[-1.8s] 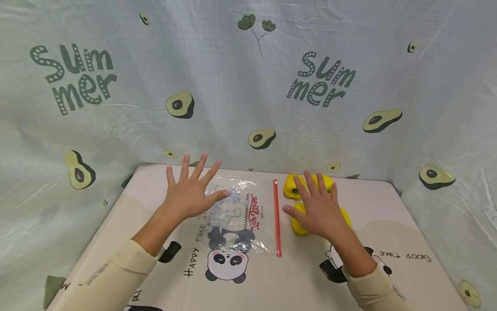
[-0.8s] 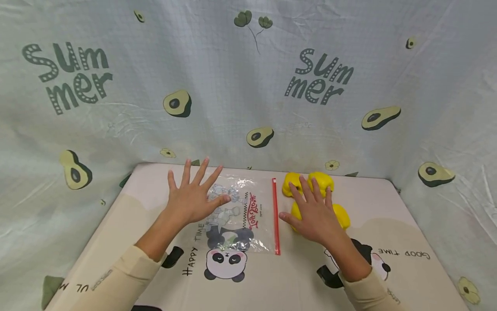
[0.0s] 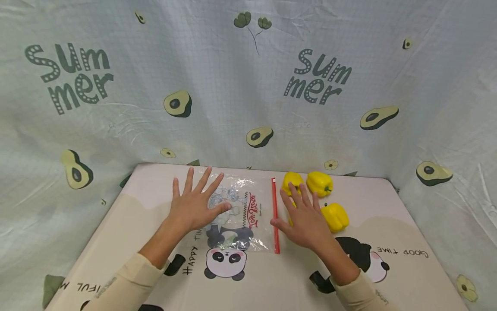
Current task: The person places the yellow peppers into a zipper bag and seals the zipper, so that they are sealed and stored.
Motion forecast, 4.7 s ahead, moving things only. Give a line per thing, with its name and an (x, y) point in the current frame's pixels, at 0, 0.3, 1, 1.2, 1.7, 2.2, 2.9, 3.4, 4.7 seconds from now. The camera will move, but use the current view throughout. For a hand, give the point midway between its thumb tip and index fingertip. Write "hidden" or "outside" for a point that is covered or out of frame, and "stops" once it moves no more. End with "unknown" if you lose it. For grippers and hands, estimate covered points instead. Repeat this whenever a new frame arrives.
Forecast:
right hand: (273, 206) (271, 208) (266, 215) (265, 217) unknown

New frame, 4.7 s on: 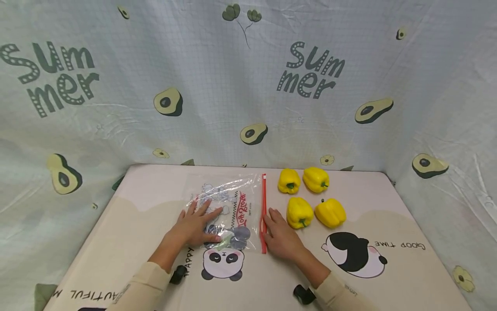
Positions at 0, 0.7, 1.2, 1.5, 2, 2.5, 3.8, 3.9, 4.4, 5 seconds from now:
left hand: (217, 224) (225, 222) (219, 221) (223, 216) (221, 214) (229, 208) (232, 202) (231, 205) stops
right hand: (259, 225) (257, 228) (257, 226) (257, 227) (257, 226) (257, 227) (257, 227) (258, 227) (256, 225) (261, 211)

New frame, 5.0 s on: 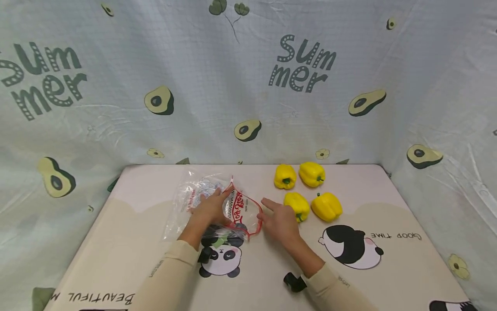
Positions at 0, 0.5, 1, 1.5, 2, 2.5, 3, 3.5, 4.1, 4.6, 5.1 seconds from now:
yellow bell pepper: (297, 206) (297, 206) (297, 206) (296, 207) (296, 205) (291, 207) (279, 208) (266, 210) (256, 211) (250, 209) (243, 208)
right hand: (256, 207) (270, 198) (288, 195) (294, 199) (293, 203) (290, 203) (277, 205) (263, 208) (255, 208) (248, 208) (242, 206)

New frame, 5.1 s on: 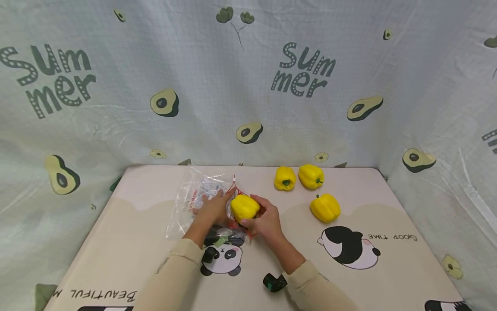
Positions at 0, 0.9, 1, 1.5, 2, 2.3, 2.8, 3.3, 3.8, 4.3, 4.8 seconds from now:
yellow bell pepper: (245, 208) (245, 201) (244, 201) (243, 201) (241, 200) (241, 198) (237, 197) (235, 196) (235, 195) stops
right hand: (244, 206) (243, 201) (243, 200) (243, 199) (241, 198) (241, 197) (237, 195) (236, 195) (236, 194) stops

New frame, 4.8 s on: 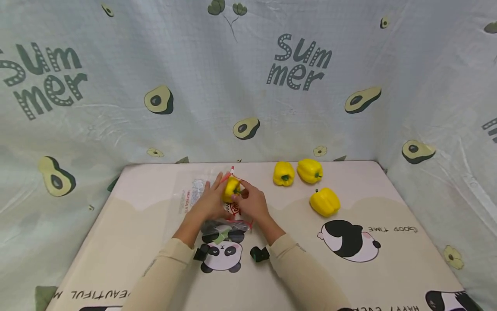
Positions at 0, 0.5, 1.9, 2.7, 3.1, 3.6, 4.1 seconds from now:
right hand: (233, 188) (230, 188) (240, 188) (272, 180) (295, 177) (321, 181) (324, 200)

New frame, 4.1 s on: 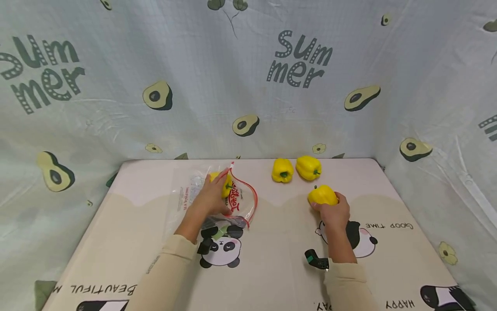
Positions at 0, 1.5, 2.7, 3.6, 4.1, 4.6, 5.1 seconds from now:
yellow bell pepper: (322, 197) (297, 191) (273, 192) (249, 193) (241, 194) stops
right hand: (322, 198) (296, 190) (272, 191) (247, 193) (241, 195) (238, 191) (242, 194)

